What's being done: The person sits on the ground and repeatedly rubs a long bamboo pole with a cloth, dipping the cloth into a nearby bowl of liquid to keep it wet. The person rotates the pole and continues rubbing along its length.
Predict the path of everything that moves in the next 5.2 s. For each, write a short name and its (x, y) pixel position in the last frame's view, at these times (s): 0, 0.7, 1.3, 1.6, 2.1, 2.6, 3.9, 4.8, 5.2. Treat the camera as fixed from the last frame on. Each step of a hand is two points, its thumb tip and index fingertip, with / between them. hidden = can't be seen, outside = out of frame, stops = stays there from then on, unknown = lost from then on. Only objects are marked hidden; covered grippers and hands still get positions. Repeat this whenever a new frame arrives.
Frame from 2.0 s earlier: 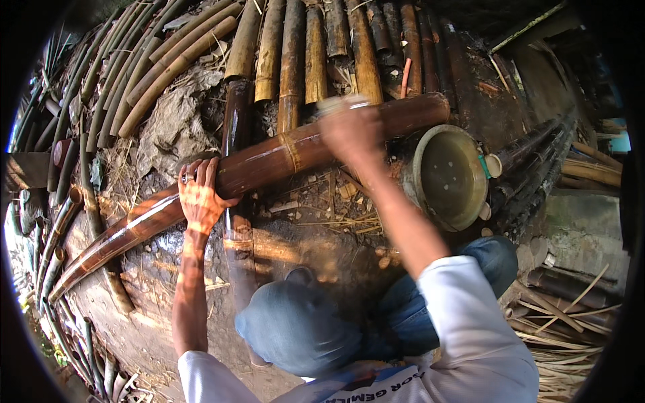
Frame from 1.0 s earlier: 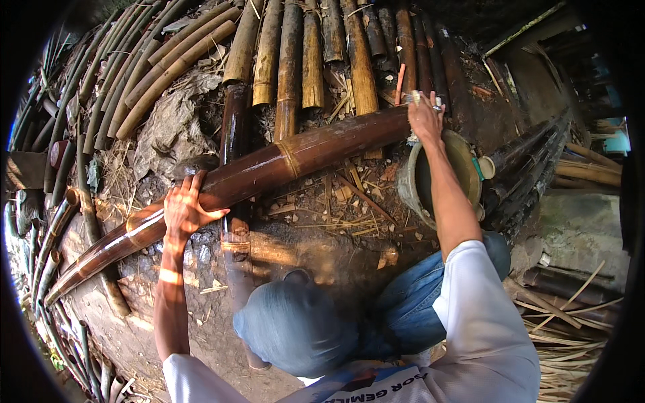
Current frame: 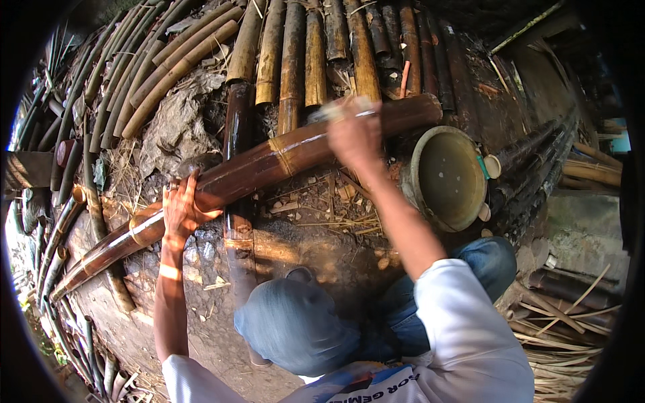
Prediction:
glossy brown bamboo pole: (250, 169) (257, 165) (256, 162) (256, 153) (254, 159) (258, 161) (257, 156) (256, 160) (258, 167)
scrubbing cloth: (343, 108) (433, 89) (432, 87) (475, 125) (430, 101) (433, 89) (479, 104) (322, 115) (435, 90)
left hand: (215, 213)/(195, 169) (210, 210)/(189, 169) (210, 206)/(189, 164) (207, 199)/(190, 159) (211, 203)/(191, 165) (210, 208)/(190, 167) (215, 201)/(192, 167) (212, 211)/(193, 169) (214, 216)/(192, 174)
right hand: (331, 118)/(336, 110) (414, 92)/(420, 86) (425, 89)/(436, 85) (467, 122)/(468, 127) (411, 107)/(407, 109) (421, 94)/(433, 90) (479, 104)/(480, 108) (309, 124)/(315, 113) (426, 94)/(437, 85)

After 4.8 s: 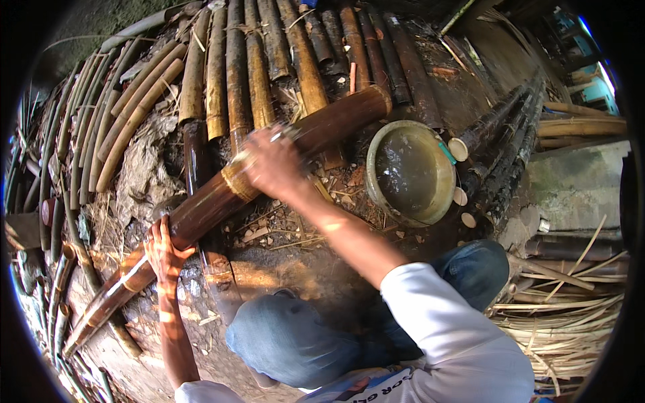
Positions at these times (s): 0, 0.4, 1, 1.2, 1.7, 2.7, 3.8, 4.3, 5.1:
glossy brown bamboo pole: (220, 194) (223, 201) (223, 202) (225, 201) (222, 189) (203, 221) (229, 210) (227, 205) (223, 204)
scrubbing cloth: (270, 139) (384, 86) (379, 85) (390, 82) (442, 122) (232, 185) (414, 90) (378, 89) (318, 121)
left hand: (190, 250)/(163, 214) (192, 254)/(163, 219) (191, 254)/(164, 223) (196, 254)/(165, 226) (194, 241)/(163, 211) (198, 256)/(167, 220) (200, 254)/(169, 231) (200, 254)/(172, 217) (196, 252)/(171, 217)
right hand: (259, 151)/(263, 138) (374, 92)/(385, 81) (373, 93)/(386, 80) (384, 87)/(391, 84) (450, 111)/(449, 113) (218, 204)/(215, 185) (416, 79)/(410, 79) (383, 85)/(383, 83) (297, 138)/(299, 129)

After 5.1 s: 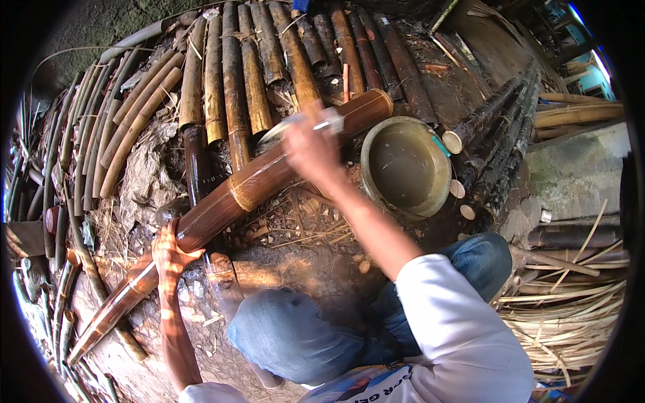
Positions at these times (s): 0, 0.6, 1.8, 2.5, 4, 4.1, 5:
glossy brown bamboo pole: (224, 206) (223, 208) (238, 197) (191, 223) (190, 232) (188, 231) (162, 210)
scrubbing cloth: (312, 121) (391, 100) (417, 103) hidden hidden hidden hidden
left hand: (199, 253)/(174, 219) (196, 250)/(169, 222) (197, 247)/(173, 219) (207, 240)/(188, 216) (143, 282)/(136, 255) (136, 275)/(139, 256) (120, 229)/(133, 230)
right hand: (292, 137)/(294, 129) (388, 81)/(389, 85) (412, 86)/(416, 88) (395, 101)/(397, 99) (362, 59)/(370, 72) (361, 64)/(366, 74) (381, 83)/(392, 91)

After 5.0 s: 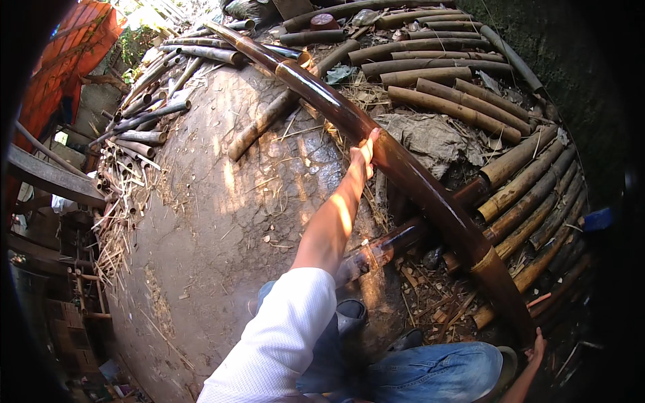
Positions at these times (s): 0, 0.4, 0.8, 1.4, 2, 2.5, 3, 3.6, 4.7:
glossy brown bamboo pole: (388, 153) (380, 124) (303, 41) (318, 38) stops
left hand: (377, 129)/(375, 139) (343, 125)/(346, 140) (307, 118)/(326, 130) (371, 127)/(368, 130) (424, 148)/(422, 146) (509, 284)/(510, 278) (520, 320)/(520, 314) (533, 328)/(537, 319) (529, 327)/(532, 316)
right hand: (538, 329)/(532, 338) (550, 306)/(544, 299) (398, 64)/(404, 57) (486, 164)/(488, 158) (516, 391)/(518, 388) outside outside outside outside

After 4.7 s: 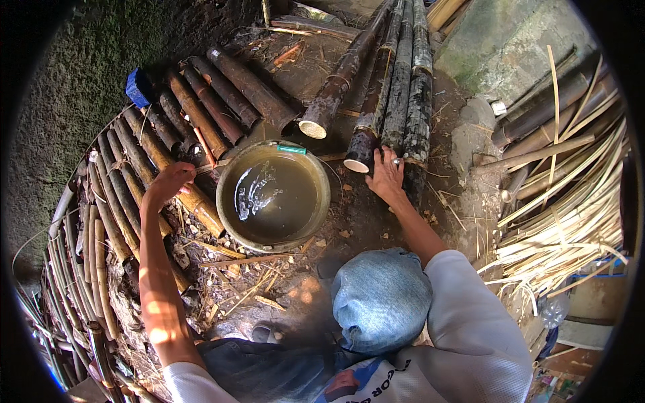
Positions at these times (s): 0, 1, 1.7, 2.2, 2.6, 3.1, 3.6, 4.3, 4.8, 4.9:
scrubbing cloth: hidden hidden hidden hidden hidden hidden (276, 202) (203, 181) (164, 257) (164, 257)
dark mottled bamboo pole: (379, 89) (378, 80) (283, 58) (225, 108) (202, 146) (222, 138) (216, 163) (187, 200) stops
left hand: (194, 173)/(192, 167) (181, 201)/(181, 200) (174, 208)/(175, 206) (165, 224)/(166, 222) (165, 220)/(168, 214) (202, 240)/(172, 213) (193, 276)/(168, 254) (176, 269)/(167, 251) (148, 269)/(152, 260) (147, 270)/(150, 262)
right hand: (366, 176)/(376, 149) (364, 157)/(364, 131) (258, 124)/(257, 120) (197, 200)/(197, 195) (172, 247)/(182, 241) (276, 207)/(271, 179) (279, 192)/(278, 184) (221, 165)/(208, 173) (169, 255)/(177, 238) (167, 251)/(173, 236)

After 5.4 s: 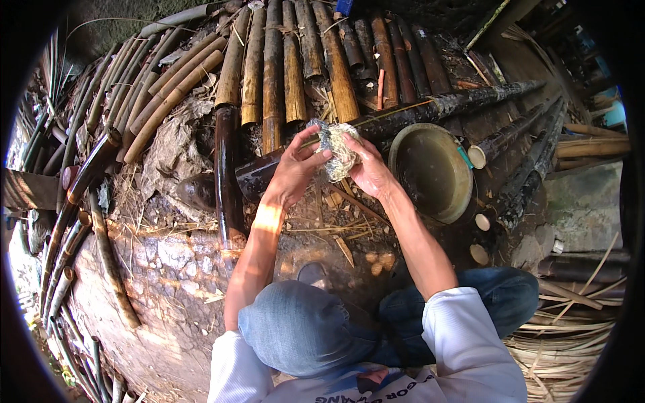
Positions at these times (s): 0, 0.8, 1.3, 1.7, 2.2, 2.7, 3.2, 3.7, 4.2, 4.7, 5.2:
scrubbing cloth: (338, 148) (336, 150) (335, 152) (374, 98) (287, 166) (270, 172) (306, 145) (313, 152) (353, 135) (382, 118) (389, 126)
dark mottled bamboo pole: (388, 120) (388, 120) (388, 120) (388, 120) (388, 120) (360, 143) (366, 136) (374, 139) (380, 133) (379, 135) (375, 128)
left hand: (329, 154)/(320, 129) (320, 158)/(320, 133) (327, 159)/(324, 153) (210, 182)/(210, 178) (346, 16)/(329, 10) (218, 176)/(242, 172) (235, 171)/(248, 165) (246, 177)/(262, 166) (244, 166)/(265, 163) (256, 163)/(265, 165) (258, 161)/(261, 159)
right hand: (346, 137)/(337, 133) (363, 148)/(335, 148) (351, 145)/(335, 144) (369, 101)/(373, 83) (288, 156)/(283, 145) (260, 181)/(256, 178) (295, 154)/(296, 152) (297, 161)/(295, 158) (349, 129)/(350, 123) (363, 120)/(362, 107) (369, 108)/(376, 100)

